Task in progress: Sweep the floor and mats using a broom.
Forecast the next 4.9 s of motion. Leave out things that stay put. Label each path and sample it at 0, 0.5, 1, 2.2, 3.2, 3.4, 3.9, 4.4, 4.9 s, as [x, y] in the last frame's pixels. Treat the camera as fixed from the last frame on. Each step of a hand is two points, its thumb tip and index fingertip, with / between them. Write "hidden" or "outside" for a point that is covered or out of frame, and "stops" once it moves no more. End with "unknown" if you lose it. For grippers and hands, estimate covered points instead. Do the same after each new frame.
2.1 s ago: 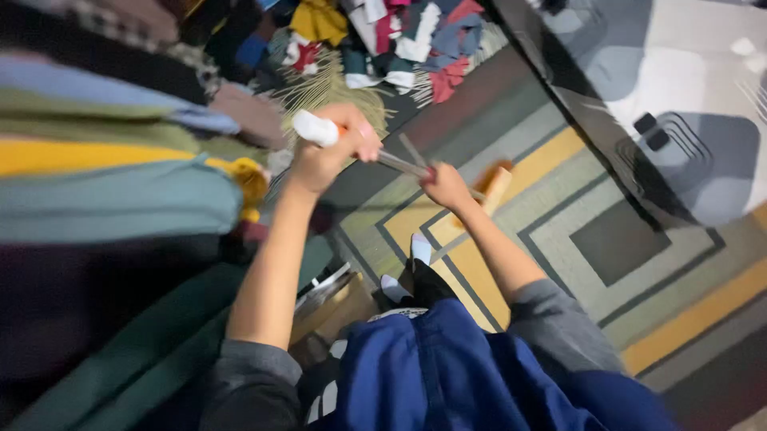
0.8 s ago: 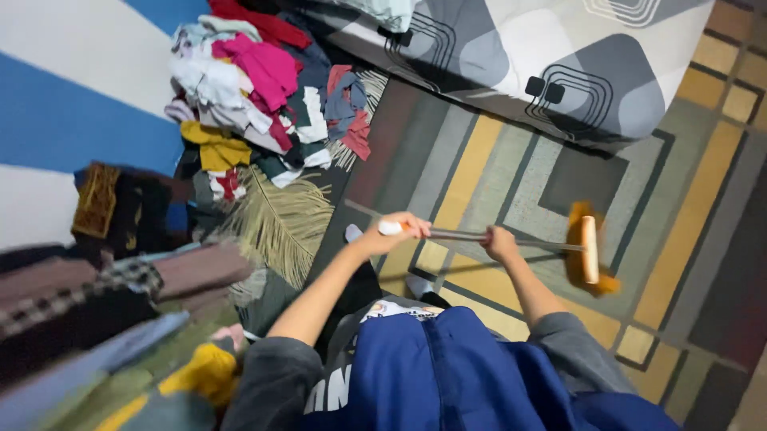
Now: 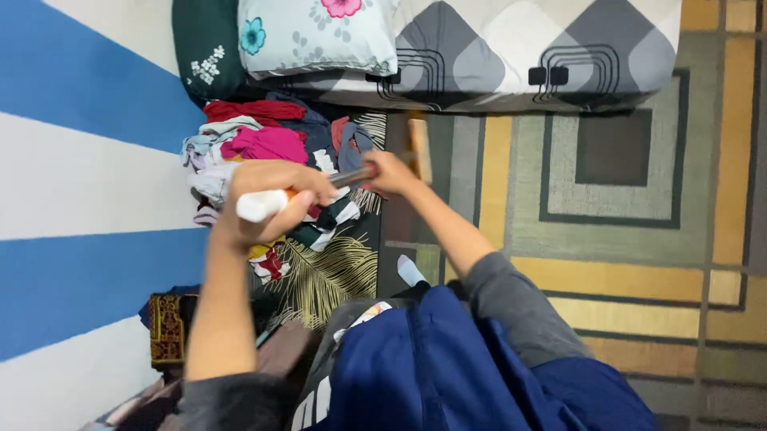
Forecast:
broom with metal handle and orange bristles: [363, 174] [480, 173] [476, 67] [708, 90] outside outside outside outside outside
left hand: [310, 194]/[320, 191] [397, 150]/[408, 159] outside/[488, 8] [761, 20]/[739, 14] outside outside outside outside outside
right hand: [367, 185]/[367, 168] [478, 185]/[483, 178] [446, 111]/[448, 97] [642, 127]/[646, 123] [730, 88]/[736, 90] [754, 118]/[761, 124] outside outside outside

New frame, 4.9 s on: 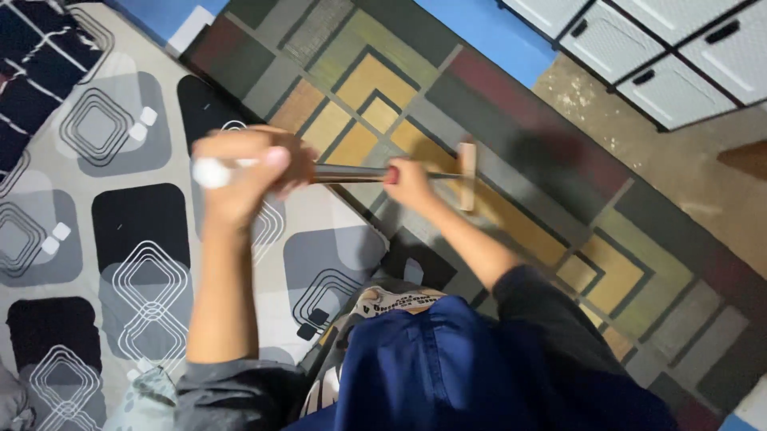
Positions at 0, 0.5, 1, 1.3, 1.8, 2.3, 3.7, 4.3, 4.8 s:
broom with metal handle and orange bristles: [383, 175] [361, 154] [385, 112] [215, 46] [322, 67] outside outside outside outside
left hand: [282, 150]/[274, 188] [341, 156]/[320, 164] [284, 76]/[286, 82] outside [238, 12]/[226, 26] outside outside outside outside
right hand: [389, 177]/[394, 178] [368, 161]/[372, 155] [399, 133]/[400, 124] [251, 90]/[250, 79] [348, 95]/[352, 90] [364, 40]/[389, 44] outside outside outside

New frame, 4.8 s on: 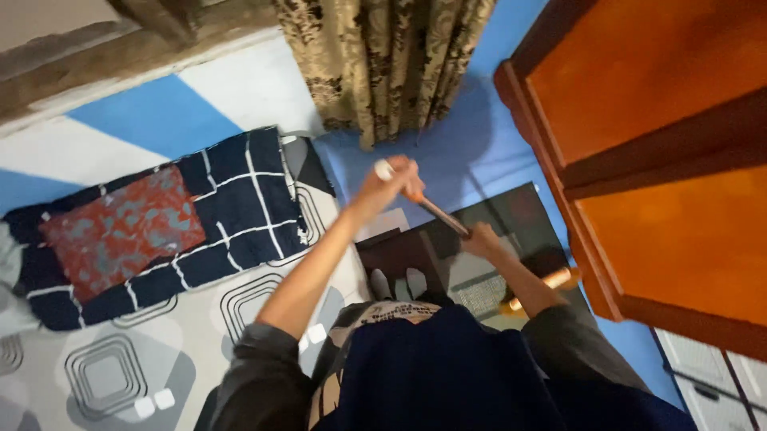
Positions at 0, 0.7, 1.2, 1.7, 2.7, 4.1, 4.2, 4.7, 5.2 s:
broom with metal handle and orange bristles: [460, 230] [511, 111] [552, 205] outside [647, 85] [622, 272] [608, 291] [658, 278] [525, 257]
left hand: [414, 165]/[405, 186] [541, 128]/[528, 114] [548, 144]/[539, 144] outside outside [671, 221]/[684, 219] [623, 226]/[639, 227] outside [531, 207]/[545, 214]
right hand: [459, 237]/[461, 231] [518, 179]/[512, 169] [535, 227]/[539, 227] outside [584, 124]/[592, 125] [584, 270]/[577, 281] [570, 291]/[569, 299] [594, 282]/[594, 291] [495, 271]/[495, 273]

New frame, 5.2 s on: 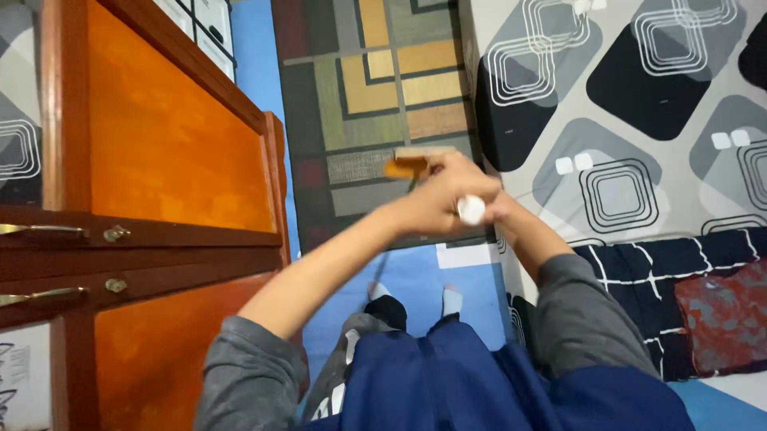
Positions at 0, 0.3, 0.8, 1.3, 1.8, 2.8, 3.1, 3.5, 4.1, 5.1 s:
broom with metal handle and orange bristles: [437, 177] [484, 155] [548, 182] [562, 147] [548, 199] [494, 219] [478, 188] [446, 78] [457, 52] outside
left hand: [506, 214]/[476, 205] [576, 232]/[546, 221] [718, 139]/[675, 139] [712, 234]/[685, 208] [653, 219]/[622, 210] [616, 311]/[570, 310] [561, 250]/[538, 249] [511, 82]/[487, 93] [521, 36]/[499, 42] outside
right hand: [429, 176]/[429, 174] [460, 158]/[460, 146] [499, 194]/[504, 187] [511, 153]/[516, 135] [492, 204]/[494, 198] [460, 212]/[456, 207] [460, 188]/[452, 185] [431, 102]/[431, 91] [437, 79]/[438, 74] outside

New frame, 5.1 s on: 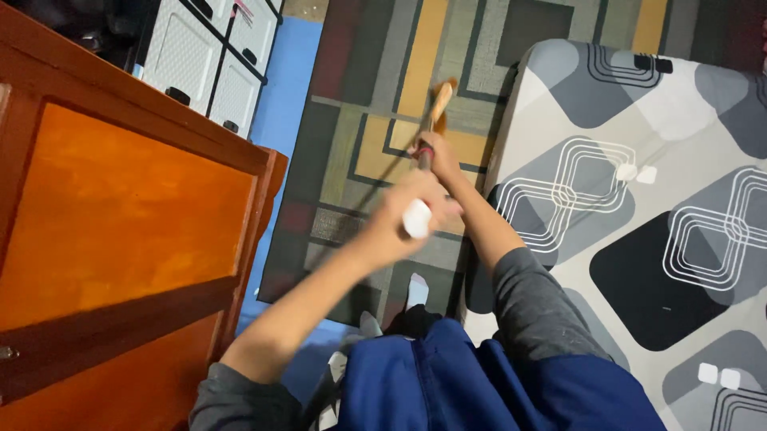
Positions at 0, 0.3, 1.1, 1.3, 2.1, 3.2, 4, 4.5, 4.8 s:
broom with metal handle and orange bristles: [424, 158] [438, 125] [434, 56] outside outside outside outside outside [342, 22]
left hand: [454, 205]/[437, 208] [503, 208]/[462, 208] [440, 56]/[415, 61] outside outside outside outside outside [289, 32]/[276, 13]
right hand: [410, 152]/[418, 143] [418, 135]/[425, 129] [421, 69]/[432, 70] [404, 32]/[411, 28] outside outside outside [309, 67]/[313, 52] [361, 58]/[361, 54]

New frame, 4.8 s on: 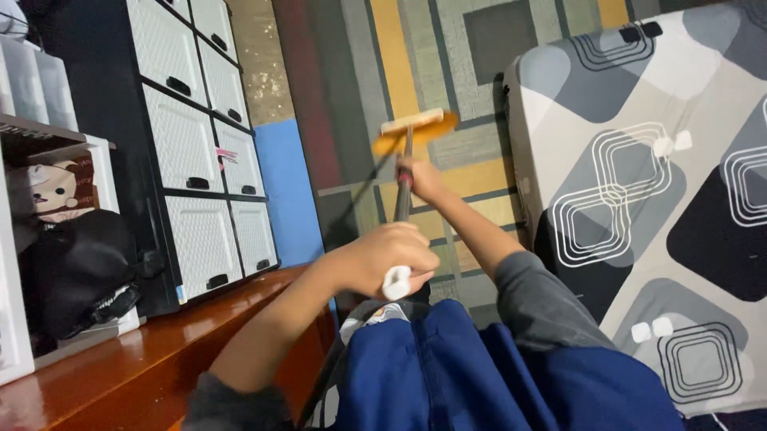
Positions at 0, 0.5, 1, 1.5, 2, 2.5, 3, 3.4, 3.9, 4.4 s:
broom with metal handle and orange bristles: [404, 186] [406, 275] [369, 317] [299, 374] [301, 305] [248, 386] [287, 327] [313, 195] [382, 250] [341, 157]
left hand: [424, 282]/[405, 272] outside outside outside [329, 421]/[315, 422] outside [302, 407]/[277, 424] [351, 283]/[336, 290] [436, 320]/[404, 337] [386, 234]/[371, 233]
right hand: [402, 179]/[399, 175] [387, 243]/[393, 230] [367, 281]/[364, 275] [325, 310]/[314, 301] [321, 269]/[316, 271] [297, 307]/[295, 296] [301, 301]/[295, 301] [324, 184]/[319, 176] [391, 244]/[385, 239] [346, 151]/[339, 147]

